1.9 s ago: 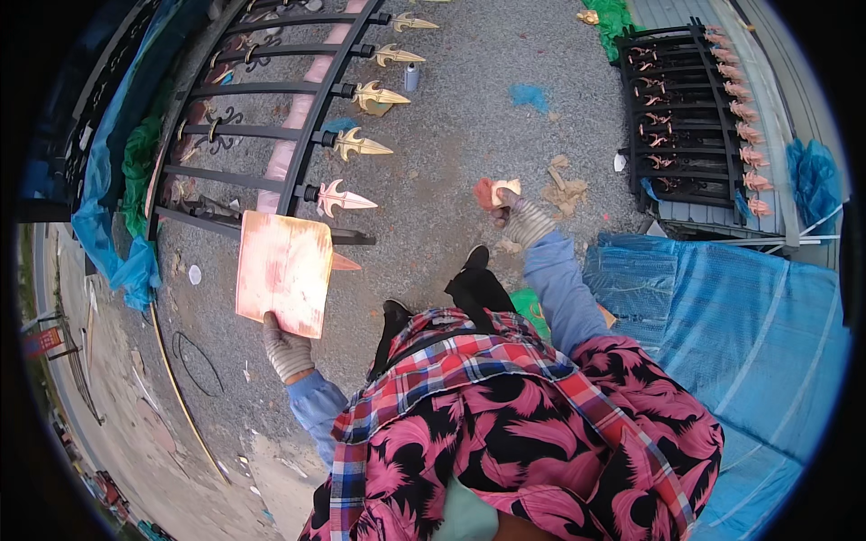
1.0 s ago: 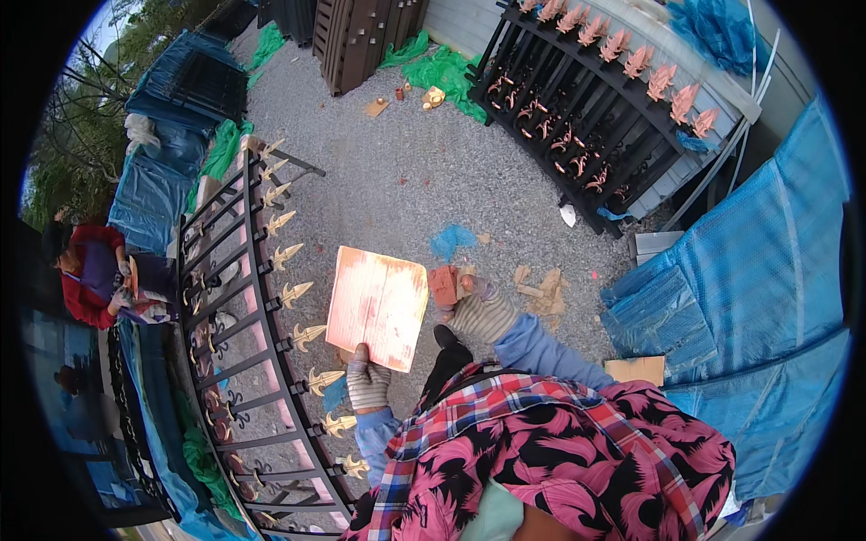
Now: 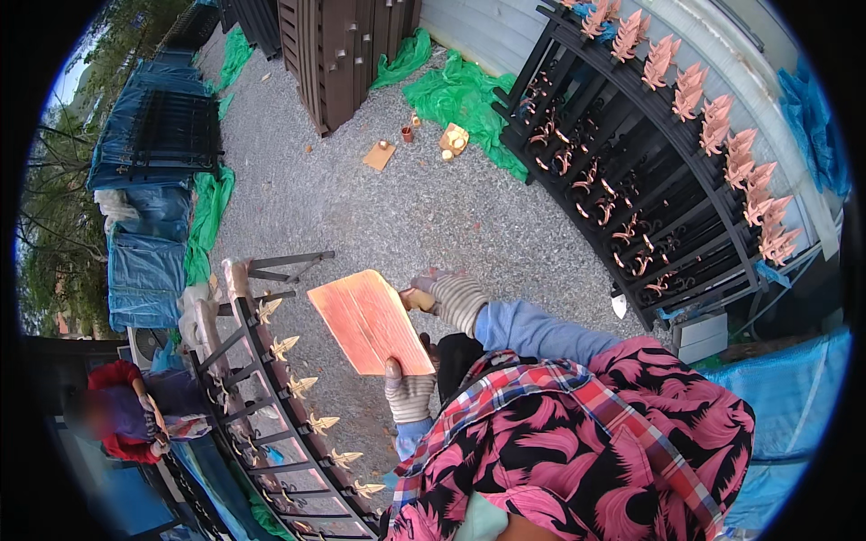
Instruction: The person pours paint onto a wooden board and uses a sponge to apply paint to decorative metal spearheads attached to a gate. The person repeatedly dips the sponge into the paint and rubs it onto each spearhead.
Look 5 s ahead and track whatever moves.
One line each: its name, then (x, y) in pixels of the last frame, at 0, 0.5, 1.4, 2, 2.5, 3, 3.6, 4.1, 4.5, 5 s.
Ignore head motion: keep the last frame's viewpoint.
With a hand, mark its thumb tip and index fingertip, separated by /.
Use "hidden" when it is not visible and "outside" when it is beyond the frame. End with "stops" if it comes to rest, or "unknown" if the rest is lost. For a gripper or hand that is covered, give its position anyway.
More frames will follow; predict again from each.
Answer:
paint-covered square board: (369, 322) (334, 179) (317, 167) (356, 173) (368, 170) (372, 170) (380, 163) (378, 159) (356, 167) (352, 155)
thin paint stirring stick: hidden (410, 121) (410, 121) (409, 124) (409, 124) (410, 125) (411, 116) (390, 138) (389, 135) (380, 168)
left hand: (391, 366)/(401, 336) (337, 197)/(356, 196) (323, 166)/(331, 175) (361, 177)/(361, 184) (371, 176)/(371, 181) (375, 176)/(374, 180) (384, 170)/(385, 172) (384, 166)/(383, 168) (364, 172)/(363, 176) (361, 162)/(359, 166)
right hand: (423, 303)/(419, 287) (362, 200)/(354, 199) (398, 128)/(401, 125) (412, 115)/(418, 117) (412, 123)/(413, 123) (410, 127)/(412, 126) (422, 108)/(423, 111) (397, 132)/(398, 135) (396, 134)/(395, 134) (389, 162)/(382, 157)

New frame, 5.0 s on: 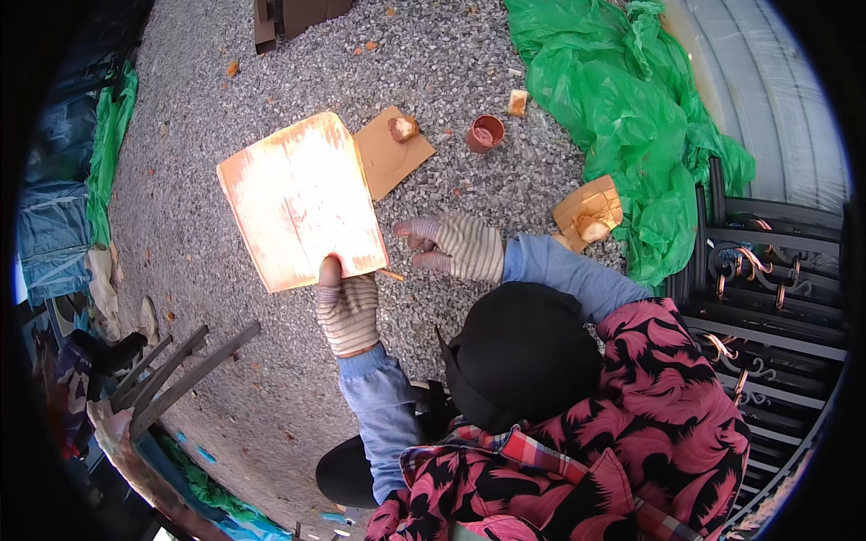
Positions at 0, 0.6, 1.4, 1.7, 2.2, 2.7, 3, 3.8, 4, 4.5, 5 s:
paint-covered square board: (303, 203) (302, 237) (331, 246) (328, 248) (323, 255) (315, 269) (318, 271) (316, 274) (319, 271) (323, 270) (330, 266)
small copper paint cup: (484, 134) (475, 131) (474, 59) (424, 66) (314, 193) (301, 243) (299, 244) (286, 241) (287, 236) (301, 203) (308, 205)
thin paint stirring stick: (390, 275) (383, 303) (388, 337) (379, 348) (383, 358) (393, 360) (395, 360) (396, 359) (398, 358) (395, 352) (398, 350)
left hand: (330, 268)/(323, 234) (327, 296)/(317, 266) (351, 313)/(341, 275) (345, 318)/(346, 278) (353, 324)/(353, 278) (348, 330)/(352, 284) (350, 331)/(358, 285) (346, 330)/(359, 286) (349, 328)/(362, 284) (352, 321)/(354, 281) (360, 319)/(363, 280)
right hand: (421, 262)/(404, 232) (469, 150)/(484, 112) (475, 67)/outside (427, 98)/(363, 14) (314, 194)/(228, 194) (301, 229)/(232, 251) (294, 229)/(239, 251) (273, 229)/(223, 255) (282, 227)/(219, 250) (326, 218)/(238, 205) (329, 211)/(245, 206)

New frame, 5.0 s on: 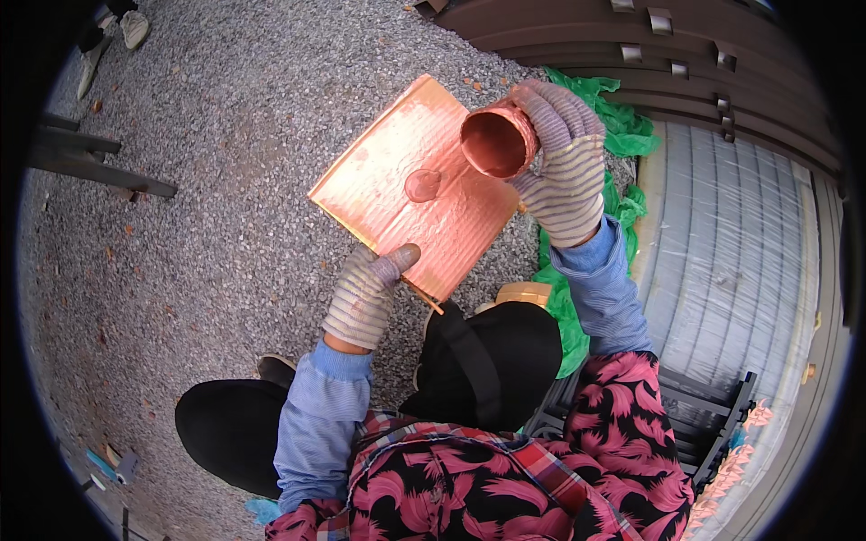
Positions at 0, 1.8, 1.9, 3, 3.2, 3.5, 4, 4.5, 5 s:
paint-covered square board: (415, 189) (405, 188) (403, 190) (349, 166) (368, 176) (357, 175) (336, 176) (364, 121) (411, 138)
small copper paint cup: (499, 139) (463, 148) (465, 149) (548, 172) (554, 172) (507, 178) (459, 196) (474, 195) (474, 195)
thin paint stirring stick: (430, 302) (426, 304) (424, 304) (369, 300) (384, 304) (383, 304) (379, 295) (409, 229) (452, 217)
left hand: (415, 251)/(414, 225) (403, 249)/(403, 224) (401, 250)/(400, 224) (330, 242)/(313, 205) (347, 246)/(333, 211) (340, 245)/(326, 209) (322, 243)/(315, 210) (353, 181)/(347, 154) (402, 192)/(391, 166)
right hand: (499, 156)/(520, 97) (489, 138)/(472, 111) (490, 138)/(473, 112) (536, 180)/(574, 152) (534, 182)/(575, 152) (483, 196)/(507, 169) (454, 216)/(473, 194) (418, 243)/(413, 212) (452, 228)/(446, 214)

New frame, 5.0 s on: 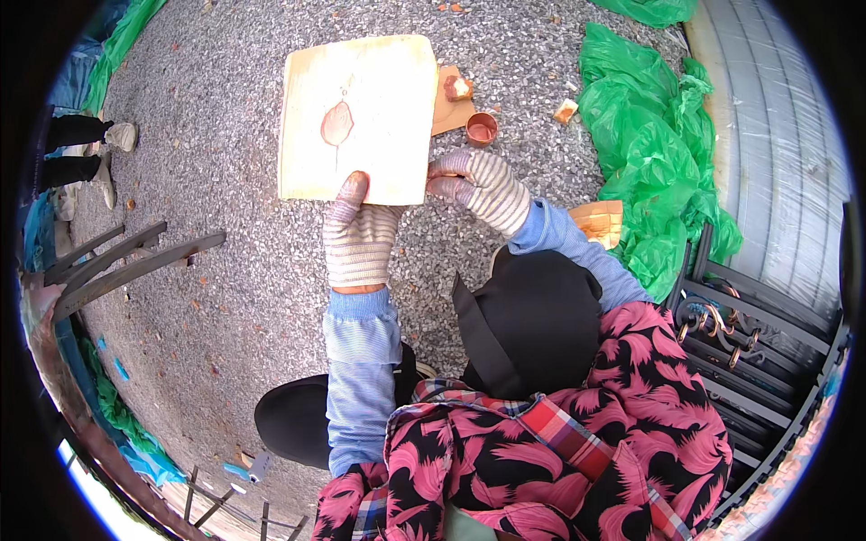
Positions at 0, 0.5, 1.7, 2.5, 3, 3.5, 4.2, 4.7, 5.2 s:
paint-covered square board: (356, 122) (310, 160) (278, 104) hidden hidden hidden hidden hidden outside
thin paint stirring stick: (436, 174) (512, 132) (492, 129) hidden hidden hidden hidden hidden hidden
left hand: (359, 180)/(359, 151) (315, 232)/(317, 195) (288, 182)/(297, 148) unknown
right hand: (438, 186)/(433, 172) (537, 142)/(539, 127) (475, 179)/(475, 176) unknown

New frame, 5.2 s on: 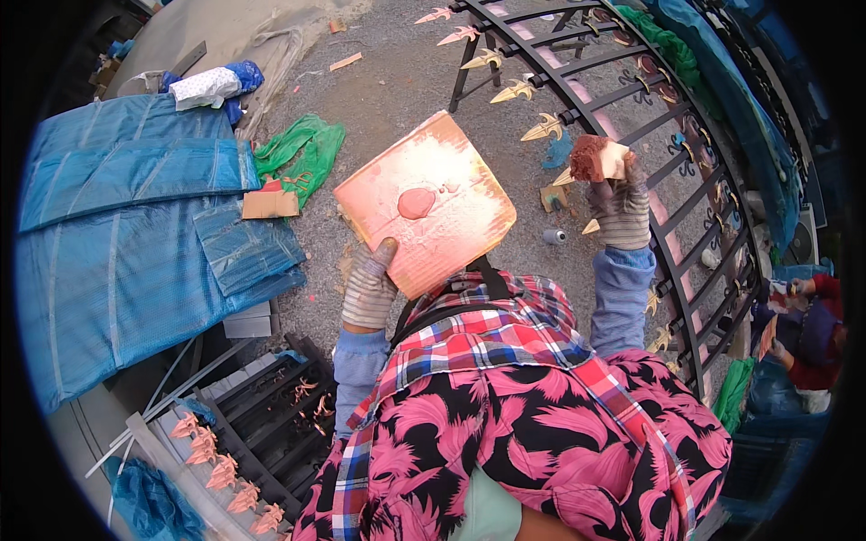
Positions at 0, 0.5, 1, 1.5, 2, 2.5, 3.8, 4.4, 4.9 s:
paint-covered square board: (425, 203) (388, 82) (374, 25) (422, 1) outside outside outside stops
paint-stained yellow sponge: (598, 160) (499, 51) (507, 34) (516, 20) outside (460, 1) (491, 80) (501, 87) (489, 68)
left hand: (391, 242)/(398, 217) (361, 107)/(368, 99) (344, 33)/(360, 35) (391, 2)/(405, 7) outside outside/(443, 1) outside stops
right hand: (633, 164)/(608, 155) (531, 46)/(512, 49) (528, 31)/(518, 35) (534, 13)/(528, 23) outside (455, 5)/(469, 0) (479, 77)/(493, 86) (492, 83)/(504, 86) (490, 71)/(500, 70)

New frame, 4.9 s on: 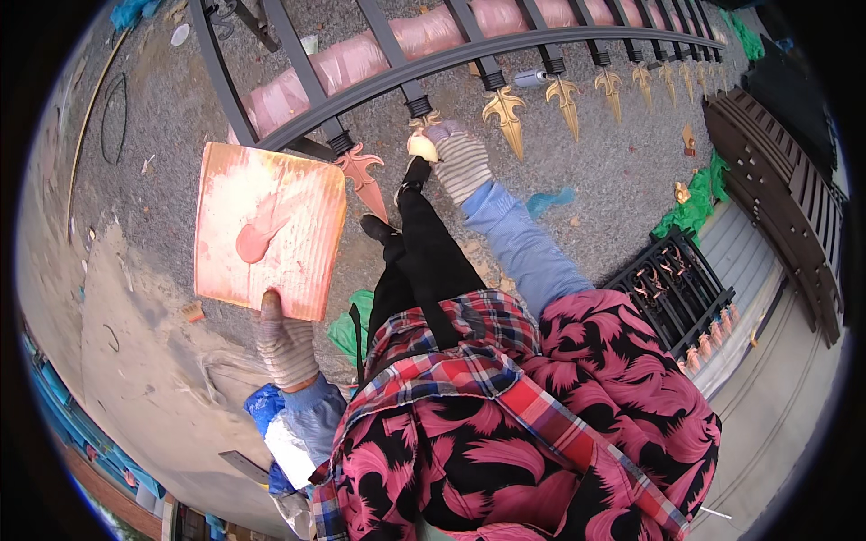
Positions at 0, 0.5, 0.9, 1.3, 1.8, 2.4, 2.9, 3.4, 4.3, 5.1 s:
paint-covered square board: (268, 230) (263, 235) (265, 237) (266, 238) (276, 234) (272, 237) (278, 236) (283, 226) (336, 196) (286, 219)
paint-stained yellow sponge: (422, 146) (438, 124) (452, 111) (424, 125) (448, 113) (437, 107) (437, 153) (457, 196) (423, 197) (400, 133)
right hand: (429, 146)/(430, 130) (435, 131)/(446, 115) (438, 127)/(450, 112) (421, 138)/(432, 123) (427, 128)/(447, 115) (425, 114)/(442, 105) (437, 155)/(450, 145) (456, 202)/(468, 190) (420, 210)/(435, 185) (398, 139)/(415, 127)

